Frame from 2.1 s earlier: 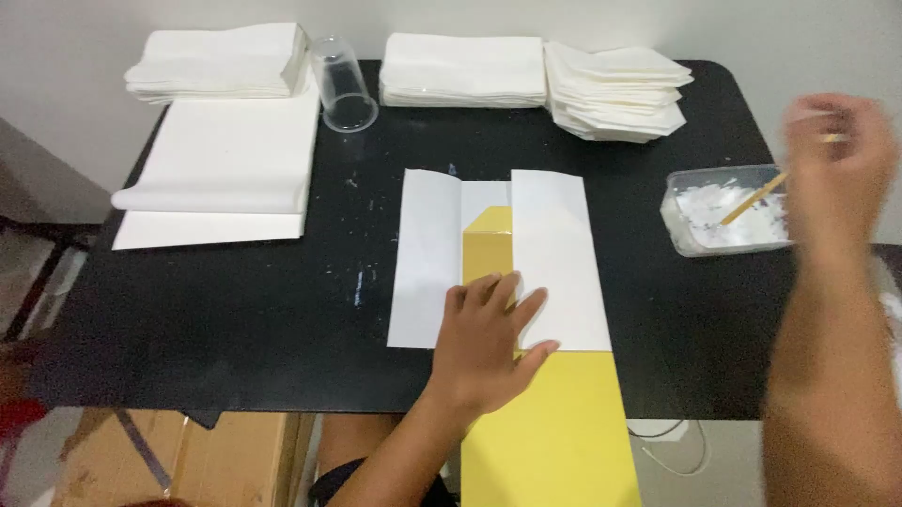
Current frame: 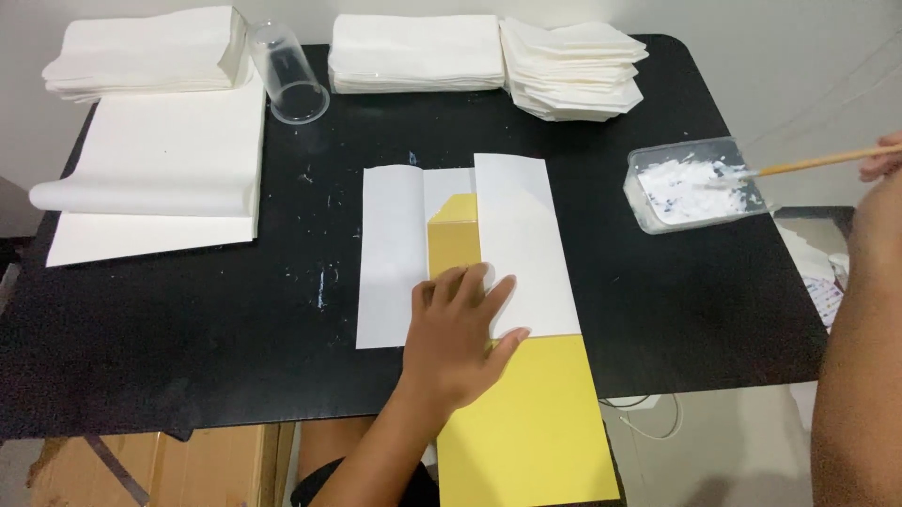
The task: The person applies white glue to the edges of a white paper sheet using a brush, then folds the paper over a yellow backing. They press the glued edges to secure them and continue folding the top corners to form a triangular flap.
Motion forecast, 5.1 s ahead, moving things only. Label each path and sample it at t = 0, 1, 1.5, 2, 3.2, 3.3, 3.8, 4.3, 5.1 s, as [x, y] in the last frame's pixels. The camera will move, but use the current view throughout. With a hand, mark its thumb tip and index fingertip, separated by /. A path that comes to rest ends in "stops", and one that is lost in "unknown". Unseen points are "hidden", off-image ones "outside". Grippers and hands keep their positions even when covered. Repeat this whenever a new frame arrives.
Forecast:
wooden glue brush: [825, 161] [417, 150] [404, 187] [437, 166] [442, 165] [431, 177] [428, 169] [435, 154] [429, 153]
white paper sheet: [479, 251] [439, 232] [441, 236] stops
yellow cardboard template: [516, 358] [491, 330] [499, 338] [501, 336] stops
left hand: [523, 330]/[508, 284] [501, 321]/[479, 268] [510, 334]/[486, 282] stops
right hand: [875, 159]/[874, 136] [397, 149]/[412, 151] [388, 181]/[401, 184] [426, 151]/[440, 157] [426, 152]/[441, 155] [417, 165]/[428, 169] [408, 166]/[423, 168] [418, 144]/[434, 144] [417, 153]/[423, 145]

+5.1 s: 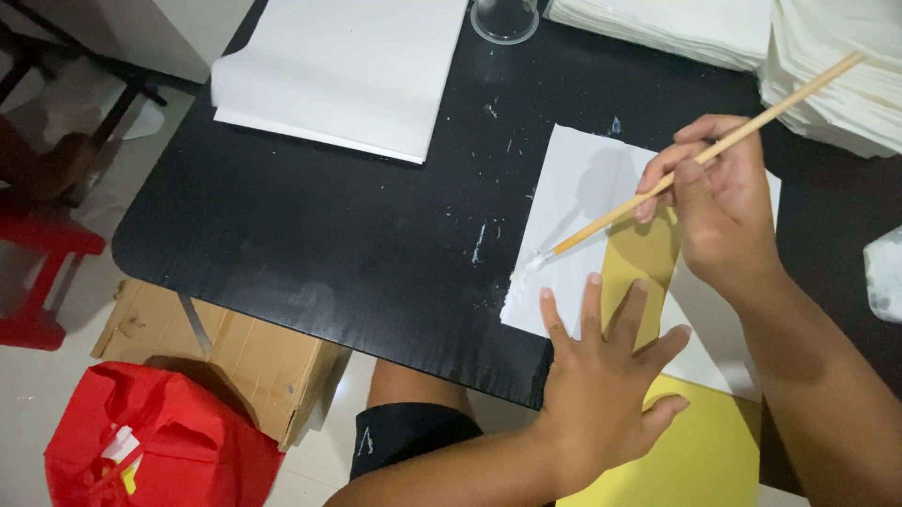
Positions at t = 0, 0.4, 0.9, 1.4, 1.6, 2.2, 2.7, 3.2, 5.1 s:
wooden glue brush: [695, 162] [680, 163] [722, 128] [623, 138] [646, 106] [669, 105] [681, 98] [701, 87] outside
white paper sheet: [637, 255] [636, 255] [637, 256] [637, 259] [634, 258] [636, 258] [638, 258] [638, 259] [682, 284]
yellow cardboard template: [669, 393] [669, 392] [669, 394] [669, 394] [668, 394] [670, 392] [671, 392] [673, 393] [686, 411]
left hand: [684, 402]/[678, 331] [684, 402]/[680, 330] [683, 402]/[676, 331] [683, 403]/[677, 335] [680, 403]/[675, 334] [684, 402]/[677, 332] [685, 403]/[679, 332] [684, 403]/[679, 333] [687, 415]/[696, 341]
right hand: [684, 158]/[684, 146] [671, 158]/[670, 147] [702, 120]/[713, 116] [627, 98]/[636, 115] [655, 69]/[666, 81] [674, 83]/[671, 86] [687, 77]/[682, 79] [709, 64]/[705, 68] outside

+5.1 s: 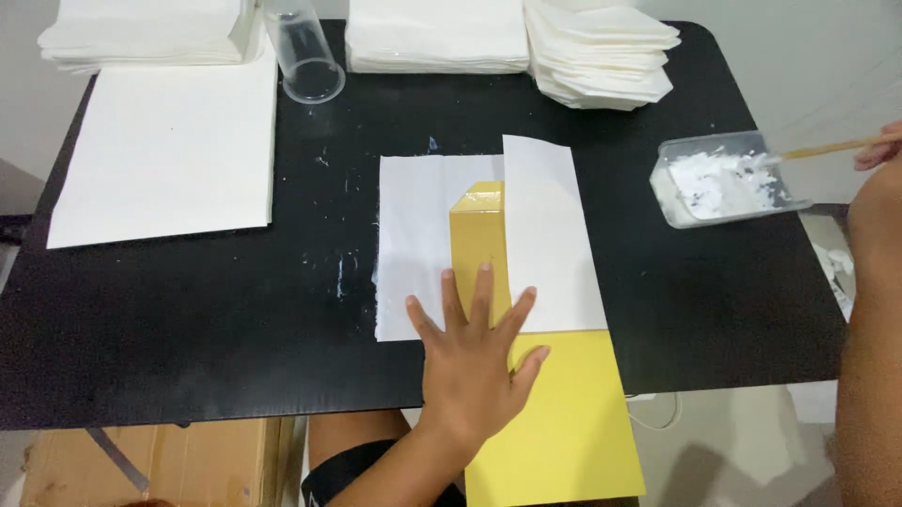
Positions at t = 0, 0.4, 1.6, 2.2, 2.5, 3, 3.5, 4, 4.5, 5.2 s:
wooden glue brush: [839, 146] hidden [426, 76] [437, 62] [442, 55] [419, 59] [422, 53] [419, 48] [421, 56] [618, 61]
white paper sheet: [507, 245] [504, 238] [485, 229] [485, 230] [487, 229] [484, 229] [483, 228] [484, 229] [484, 229] [504, 222]
yellow cardboard template: [544, 346] [540, 343] [549, 329] stops
left hand: [548, 350]/[531, 287] [551, 347]/[530, 284] [550, 332]/[529, 275] [551, 332]/[529, 275] [551, 333]/[531, 275] [549, 332]/[528, 275] [548, 332]/[528, 276] [547, 332]/[528, 277] [548, 335]/[529, 276] [558, 334]/[538, 273]

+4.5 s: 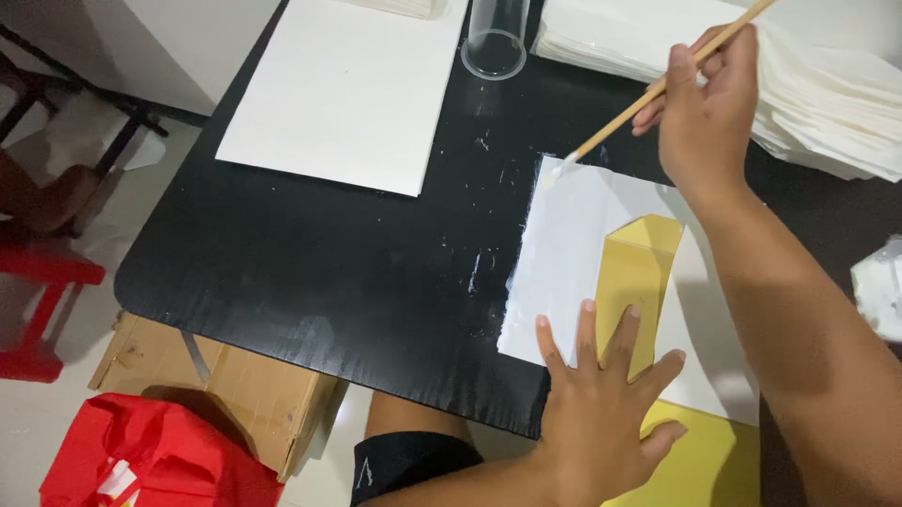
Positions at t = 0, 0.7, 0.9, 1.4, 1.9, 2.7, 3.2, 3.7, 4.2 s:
wooden glue brush: [662, 86] [852, 133] outside outside outside stops
white paper sheet: [634, 284] [661, 284] [668, 302] [666, 310] [670, 295] [639, 286] [638, 284] [652, 288] [668, 296]
left hand: [682, 430]/[676, 356] [692, 431]/[684, 354] [693, 440]/[691, 361] [681, 433]/[690, 363] [702, 445]/[702, 364] [612, 194]/[598, 176] [580, 188]/[578, 153] [619, 239]/[564, 182] [629, 281]/[566, 211]
right hand: [681, 44]/[692, 54] outside outside outside [682, 254]/[694, 204] stops

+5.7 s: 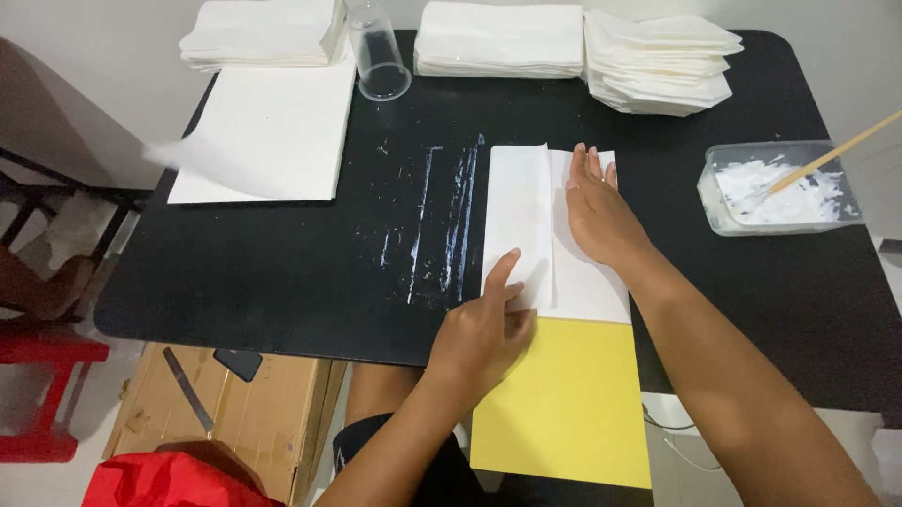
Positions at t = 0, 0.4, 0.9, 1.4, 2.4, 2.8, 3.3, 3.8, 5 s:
left hand: [527, 320]/[514, 256] [539, 340]/[547, 303] [570, 323]/[564, 273] [539, 234]/[527, 190] [557, 185]/[555, 154] [557, 197]/[554, 165] [561, 228]/[560, 184] [566, 268]/[563, 183] [559, 234]/[555, 193]

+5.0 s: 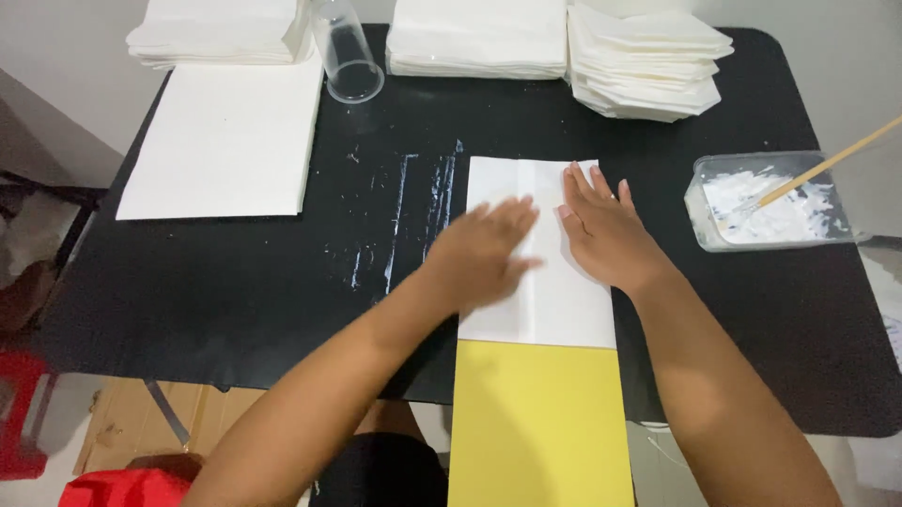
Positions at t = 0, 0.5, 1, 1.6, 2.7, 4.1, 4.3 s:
white paper sheet: [534, 248] [534, 249] [537, 248] [536, 248] [533, 253] [522, 227] [525, 228]
yellow cardboard template: [536, 356] [536, 356] [536, 356] [536, 356] [529, 362] [524, 332] [526, 332]
left hand: [539, 260]/[535, 213] [560, 335]/[539, 266] [542, 211]/[534, 176] [529, 323]/[512, 305] [493, 225]/[453, 183] [481, 201]/[463, 167] [489, 207]/[473, 179]
right hand: [563, 207]/[566, 179] [563, 202]/[564, 180] [563, 201]/[566, 175] [567, 212]/[580, 169] [572, 226]/[624, 178] [571, 182]/[594, 157] [572, 200]/[583, 186]

